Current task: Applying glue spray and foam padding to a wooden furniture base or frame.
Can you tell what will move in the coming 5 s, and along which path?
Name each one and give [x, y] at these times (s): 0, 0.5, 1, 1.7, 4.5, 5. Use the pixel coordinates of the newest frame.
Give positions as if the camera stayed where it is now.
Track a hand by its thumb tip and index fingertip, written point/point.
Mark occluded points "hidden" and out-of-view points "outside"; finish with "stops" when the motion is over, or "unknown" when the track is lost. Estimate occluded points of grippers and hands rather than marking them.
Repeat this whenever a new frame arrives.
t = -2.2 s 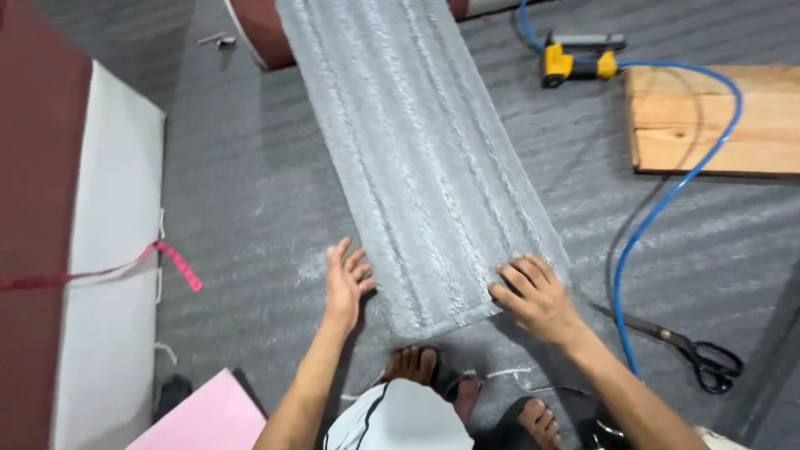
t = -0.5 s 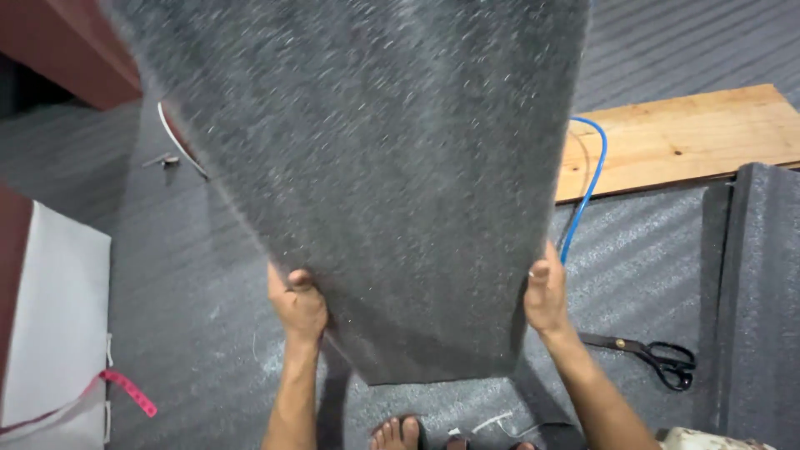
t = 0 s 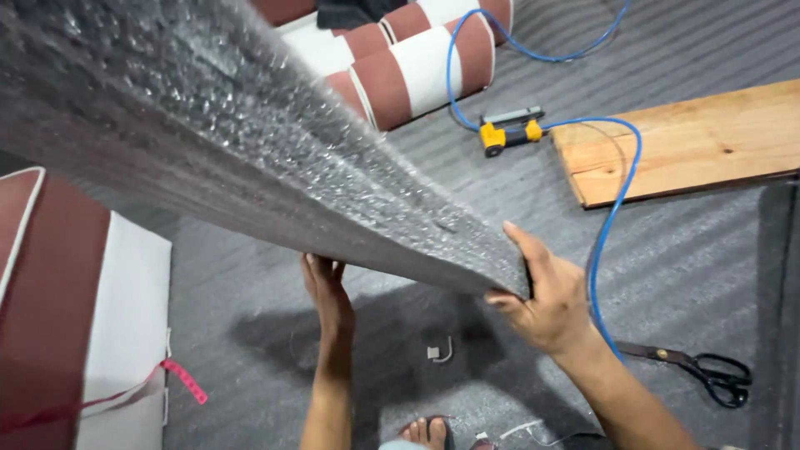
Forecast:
gray foam sheet: [250, 150] [386, 142] [453, 172] [435, 264] [443, 167] [443, 167]
wooden board: [694, 141] [694, 141] [694, 141] [694, 141] [744, 148] [713, 113]
left hand: [307, 256]/[312, 236] [311, 258]/[295, 249] [390, 280]/[357, 241] [382, 354]/[376, 324] [644, 261]/[616, 245] [641, 174]/[616, 145]
right hand: [488, 301]/[516, 226] [507, 269]/[556, 233] [448, 325]/[467, 309] [543, 415]/[548, 397] unknown

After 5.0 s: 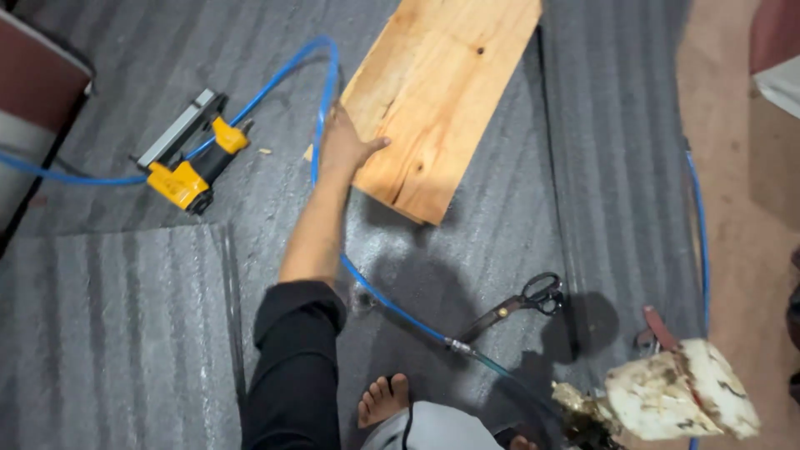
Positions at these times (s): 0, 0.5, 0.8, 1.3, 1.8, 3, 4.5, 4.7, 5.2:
wooden board: [438, 87] [470, 140] [478, 239] stops
glue spray gun with white canister: hidden [667, 393] [656, 328] [622, 317] [579, 359] [698, 371] [707, 374] [690, 375] [686, 367]
left hand: [384, 129]/[328, 96] [434, 230]/[392, 195] [402, 305]/[371, 271] [393, 356]/[341, 319] [395, 354]/[343, 317] [392, 350]/[338, 314] stops

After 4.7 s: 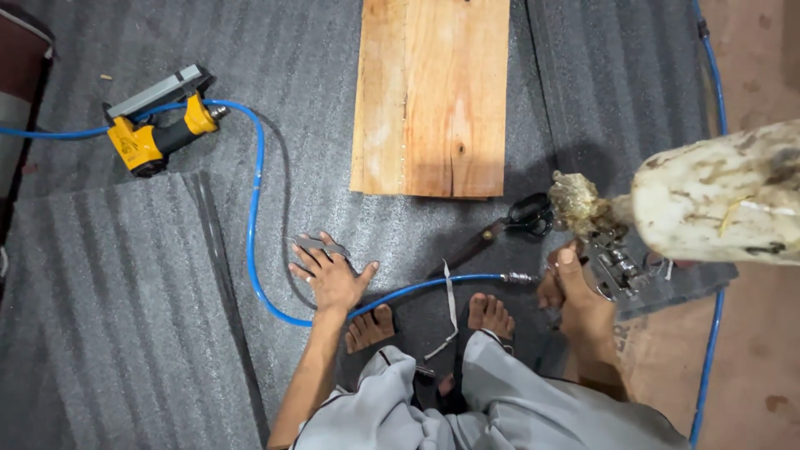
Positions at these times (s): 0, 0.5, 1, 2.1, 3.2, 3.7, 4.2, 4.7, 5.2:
glue spray gun with white canister: [652, 212] [651, 202] [651, 204] [621, 192] [619, 219] [591, 199] [599, 197] stops
blue air hose: [256, 183] [256, 183] [256, 183] [256, 183] [363, 207] [367, 189] stops
left hand: [376, 266]/[318, 235] [376, 267]/[317, 237] [377, 268]/[316, 240] [378, 265]/[323, 242] [556, 316]/[529, 244] [540, 293]/[523, 254] [549, 297]/[532, 250] stops
right hand: [566, 253]/[562, 257] [553, 263]/[551, 242] [555, 263]/[561, 255] [545, 261]/[542, 242] [554, 291]/[552, 293] [560, 279]/[576, 288] [571, 284]/[587, 289] [578, 280]/[587, 287] [576, 277]/[588, 291]

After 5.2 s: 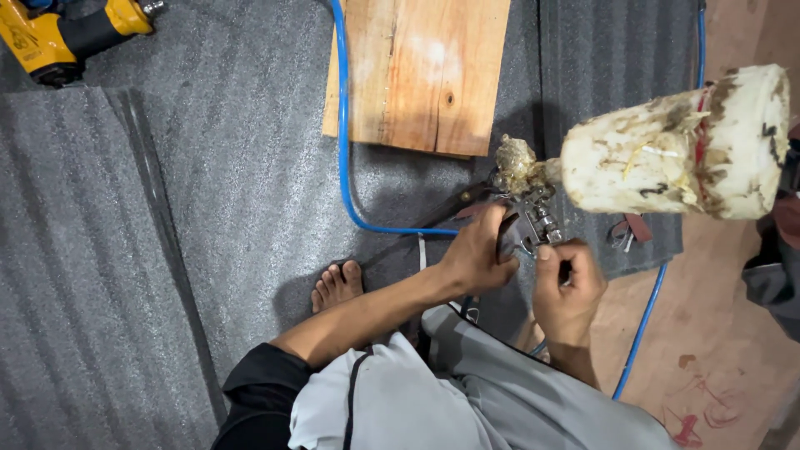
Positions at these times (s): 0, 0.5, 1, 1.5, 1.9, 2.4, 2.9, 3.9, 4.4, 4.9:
glue spray gun with white canister: [588, 169] [591, 180] [598, 189] [590, 182] [592, 184] [592, 182] [593, 192] [592, 183] [592, 198] [588, 197]
left hand: [512, 258]/[507, 211] [515, 257]/[510, 212] [517, 264]/[514, 212] [515, 263]/[515, 208] [514, 262]/[510, 214] [513, 260]/[503, 212] [513, 260]/[508, 222] [511, 264]/[501, 207] [515, 261]/[509, 227] [513, 259]/[507, 222]

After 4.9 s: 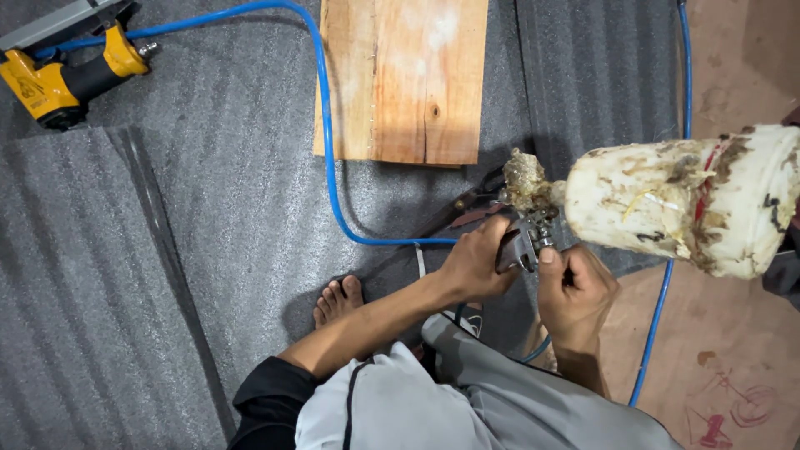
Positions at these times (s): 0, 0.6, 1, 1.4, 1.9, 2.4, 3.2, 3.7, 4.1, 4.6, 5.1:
glue spray gun with white canister: [590, 196] [598, 189] [595, 199] [595, 199] [608, 208] [609, 217] [651, 170] [696, 149] [709, 91] [638, 105] [589, 134]
blue air hose: [326, 120] [326, 120] [326, 120] [326, 120] [326, 120] [326, 120] [291, 133] [224, 127] stops
left hand: [518, 262]/[510, 226] [517, 268]/[506, 207] [520, 265]/[514, 222] [522, 264]/[515, 224] [521, 264]/[519, 225] [526, 270]/[526, 229] [385, 216]/[356, 170] [331, 252]/[279, 226] [332, 244]/[282, 218] stops
right hand: [548, 247]/[562, 272] [561, 253]/[570, 265] [555, 250]/[559, 267] [548, 253]/[567, 266] [554, 259]/[571, 276] [508, 275]/[560, 240] [554, 225]/[559, 207] [586, 213]/[576, 213] [584, 171]/[571, 180] [551, 185]/[547, 190] [523, 214]/[523, 213]

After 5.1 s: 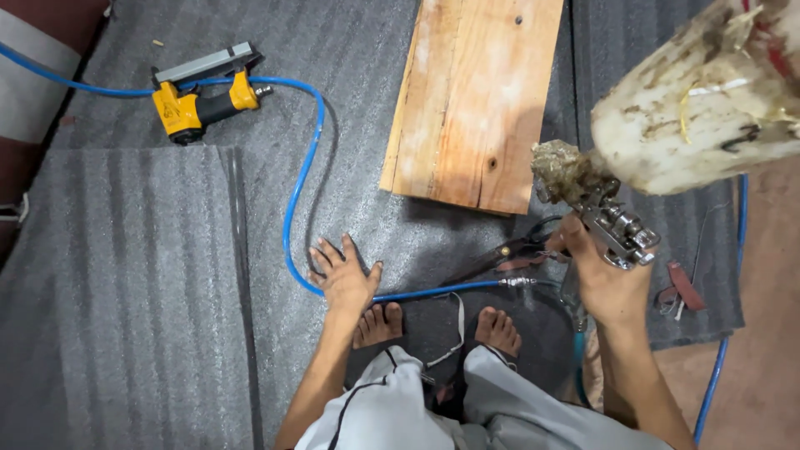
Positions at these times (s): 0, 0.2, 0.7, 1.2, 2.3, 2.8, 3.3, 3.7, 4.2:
glue spray gun with white canister: [625, 150] [608, 160] [583, 189] [567, 212] [677, 249] [715, 236] [740, 234] [716, 230] [791, 191]
left hand: [380, 267]/[341, 235] [379, 267]/[340, 234] [377, 255]/[343, 233] stops
right hand: [567, 220]/[567, 223] [556, 231]/[556, 236] [545, 254]/[542, 259] [538, 278]/[536, 284] [621, 303]/[617, 312] [649, 283]/[647, 290] [654, 274]/[654, 274] [645, 276]/[646, 280] [687, 233]/[677, 236]

